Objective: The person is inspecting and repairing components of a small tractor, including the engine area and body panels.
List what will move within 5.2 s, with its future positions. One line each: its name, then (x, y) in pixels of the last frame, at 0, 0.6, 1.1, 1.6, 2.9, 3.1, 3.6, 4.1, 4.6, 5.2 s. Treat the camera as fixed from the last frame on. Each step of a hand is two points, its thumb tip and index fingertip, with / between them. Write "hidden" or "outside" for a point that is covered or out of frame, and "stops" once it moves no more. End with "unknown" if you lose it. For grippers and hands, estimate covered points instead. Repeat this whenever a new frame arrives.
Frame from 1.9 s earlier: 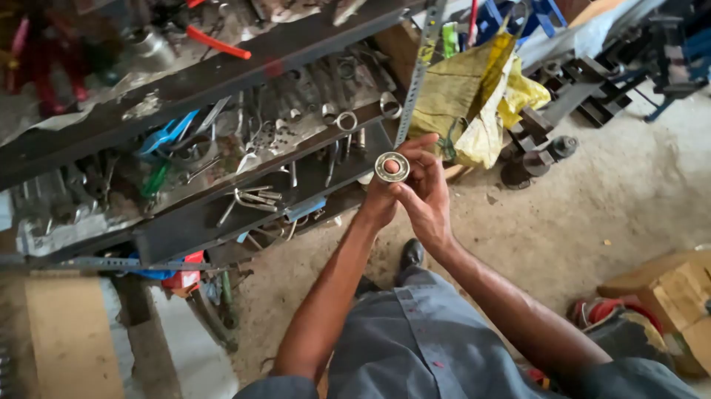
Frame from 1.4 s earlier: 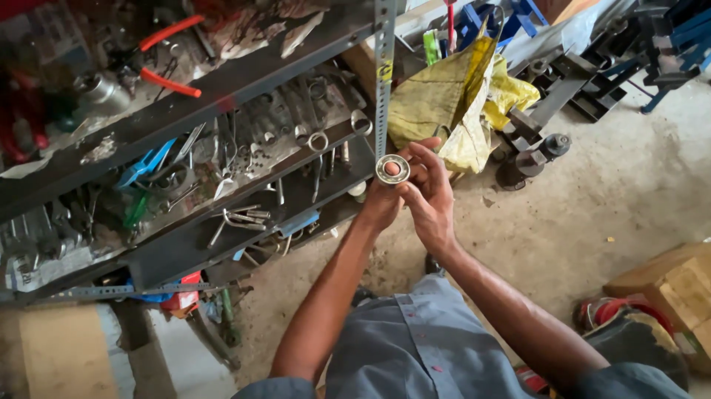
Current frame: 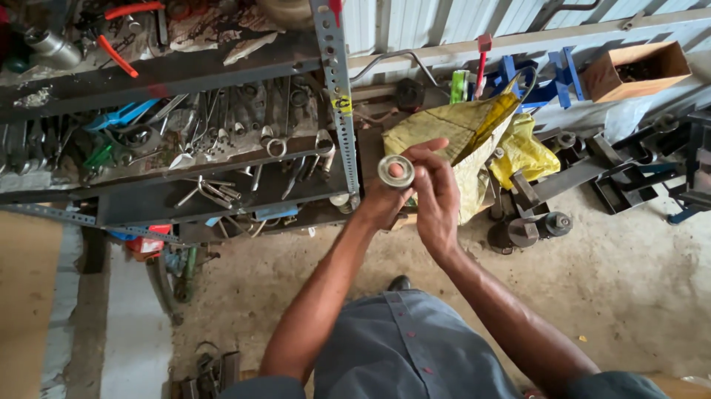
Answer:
metal ball bearing: (397, 171) (393, 174) (393, 177) (392, 178) (387, 160) (390, 168) (365, 184) (329, 174) (293, 164) (313, 167)
left hand: (405, 177)/(435, 143) (408, 183)/(408, 180) (413, 187)/(420, 164) (401, 183)/(420, 157) (403, 171)/(410, 152) (401, 167)/(406, 150) (360, 188)/(387, 162) (300, 178)/(320, 176) (263, 173)/(290, 162) (287, 166)/(313, 157)
right hand: (417, 171)/(415, 155) (399, 191)/(402, 160) (398, 196)/(410, 155) (415, 180)/(412, 153) (393, 179)/(402, 138) (410, 158)/(401, 135) (362, 213)/(370, 165) (323, 203)/(334, 155) (303, 201)/(315, 151) (301, 194)/(314, 145)

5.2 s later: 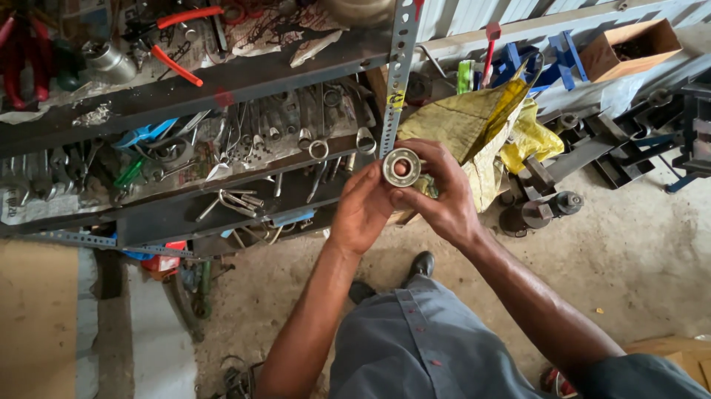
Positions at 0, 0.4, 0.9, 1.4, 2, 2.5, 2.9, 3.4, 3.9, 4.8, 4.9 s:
metal ball bearing: (401, 167) (401, 166) (392, 162) (396, 161) (393, 171) (392, 175) (389, 175) (387, 178) (397, 189) (389, 169) (386, 168)
left hand: (371, 168)/(394, 158) (374, 174)/(399, 163) (370, 178)/(388, 161) (385, 179)/(392, 152) (371, 176)/(379, 161) (366, 169)/(390, 151) (365, 164)/(392, 163) (363, 166)/(391, 169) (372, 168)/(397, 177) (366, 173)/(381, 150) (371, 176)/(377, 147)
right hand: (395, 196)/(404, 145) (395, 196)/(406, 146) (394, 206)/(409, 143) (383, 215)/(405, 140) (378, 216)/(388, 154) (383, 217)/(387, 160) (387, 217)/(385, 171) (399, 221)/(390, 193) (435, 187)/(412, 171) (445, 203)/(407, 174) (440, 204)/(404, 173)

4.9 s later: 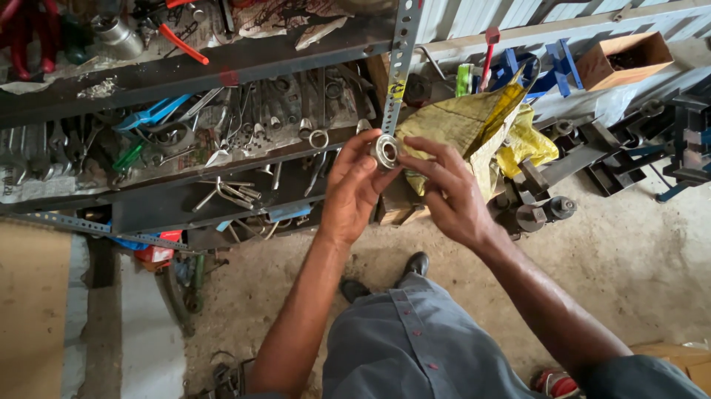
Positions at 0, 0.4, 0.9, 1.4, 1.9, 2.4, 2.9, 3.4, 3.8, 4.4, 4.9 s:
metal ball bearing: (386, 152) (390, 150) (400, 157) (393, 155) (388, 163) (384, 165) (389, 167) (387, 169) (390, 182) (402, 197) (390, 180)
left hand: (371, 159)/(377, 133) (376, 162)/(376, 132) (377, 157)/(392, 136) (369, 151)/(388, 138) (367, 147)/(396, 157) (368, 150)/(392, 161) (370, 149)/(392, 165) (369, 152)/(388, 167) (379, 159)/(394, 180) (394, 167)/(412, 182) (378, 159)/(397, 179)
right hand: (437, 189)/(404, 157) (427, 194)/(398, 156) (428, 179)/(402, 142) (424, 181)/(392, 158) (442, 172)/(405, 156) (438, 169)/(397, 155) (435, 181)/(399, 158) (420, 193)/(381, 178) (437, 191)/(407, 185) (440, 181)/(408, 174) (444, 193)/(410, 178)

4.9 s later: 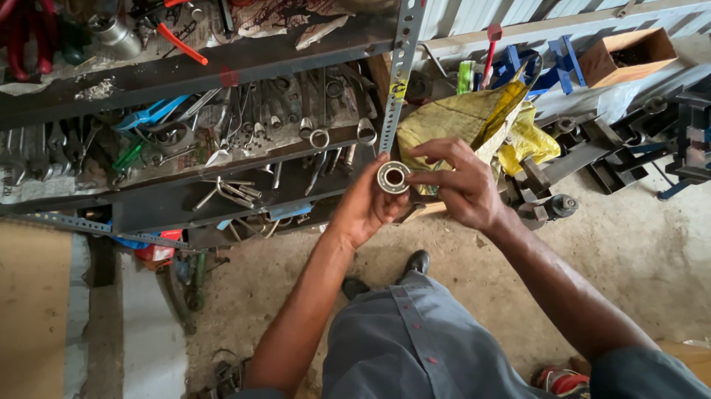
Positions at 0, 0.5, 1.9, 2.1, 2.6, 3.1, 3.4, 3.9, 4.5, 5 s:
metal ball bearing: (393, 177) (400, 178) (384, 138) (382, 140) (390, 153) (394, 141) (405, 155) (391, 154) (392, 140) (405, 156)
left hand: (381, 157)/(399, 176) (386, 154)/(403, 175) (368, 146)/(372, 124) (359, 143)/(372, 126) (368, 141)/(396, 148) (373, 143)/(384, 129) (387, 149)/(400, 138) (366, 144)/(384, 145) (370, 143)/(386, 129) (381, 151)/(397, 143)
right hand: (448, 191)/(414, 176) (437, 176)/(401, 166) (409, 179)/(378, 140) (428, 171)/(394, 149) (435, 158)/(396, 133) (430, 180)/(396, 148) (438, 165)/(403, 131) (445, 170)/(409, 160) (437, 187)/(404, 169) (407, 183)/(419, 136)

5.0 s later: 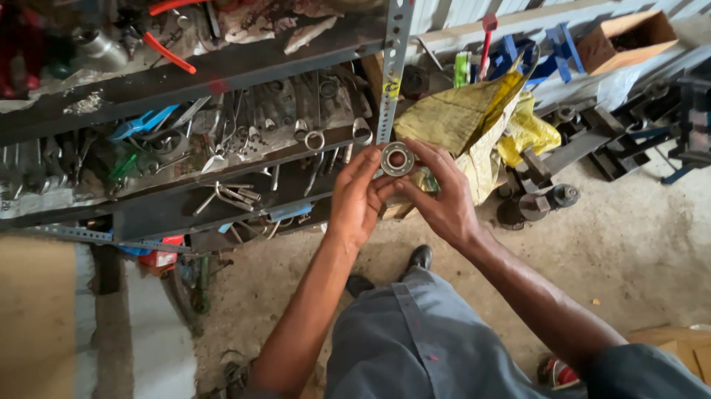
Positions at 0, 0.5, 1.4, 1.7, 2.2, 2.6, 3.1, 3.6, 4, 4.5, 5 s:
metal ball bearing: (397, 160) (423, 172) (522, 149) (527, 142) (539, 136) (531, 144) (508, 141) (523, 151) (535, 154) (509, 150) (424, 143)
left hand: (373, 155)/(389, 146) (406, 168)/(409, 155) (508, 139)/(509, 131) (513, 138)/(509, 128) (522, 135)/(515, 121) (523, 147)/(513, 133) (503, 147)/(490, 133) (515, 161)/(503, 140) (546, 171)/(534, 137) (523, 169)/(501, 142) (421, 161)/(407, 139)
right hand: (400, 187)/(410, 140) (424, 195)/(433, 155) (524, 173)/(525, 131) (530, 163)/(539, 132) (560, 137)/(557, 117) (540, 130)/(539, 129) (522, 150)/(518, 152) (538, 139)/(526, 140) (543, 148)/(525, 138) (522, 152)/(515, 153) (446, 137)/(430, 135)

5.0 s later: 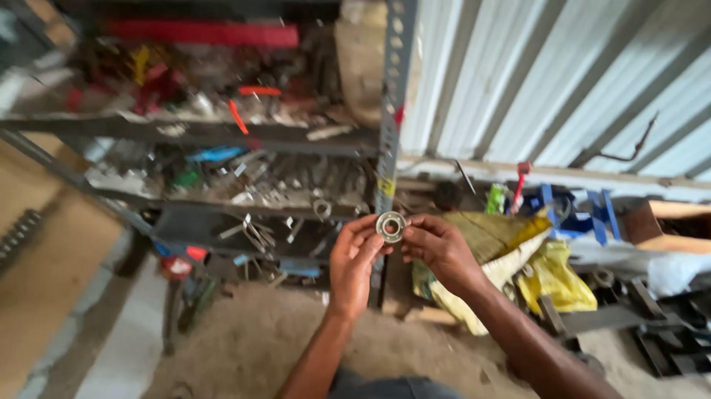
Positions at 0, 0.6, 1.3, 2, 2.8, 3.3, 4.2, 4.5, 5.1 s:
metal ball bearing: (391, 227) outside hidden hidden hidden hidden hidden hidden hidden
left hand: (378, 238)/(377, 219) (256, 166)/(265, 159) (274, 192)/(283, 186) (537, 343)/(540, 349) outside outside outside outside unknown
right hand: (412, 230)/(404, 225) outside unknown

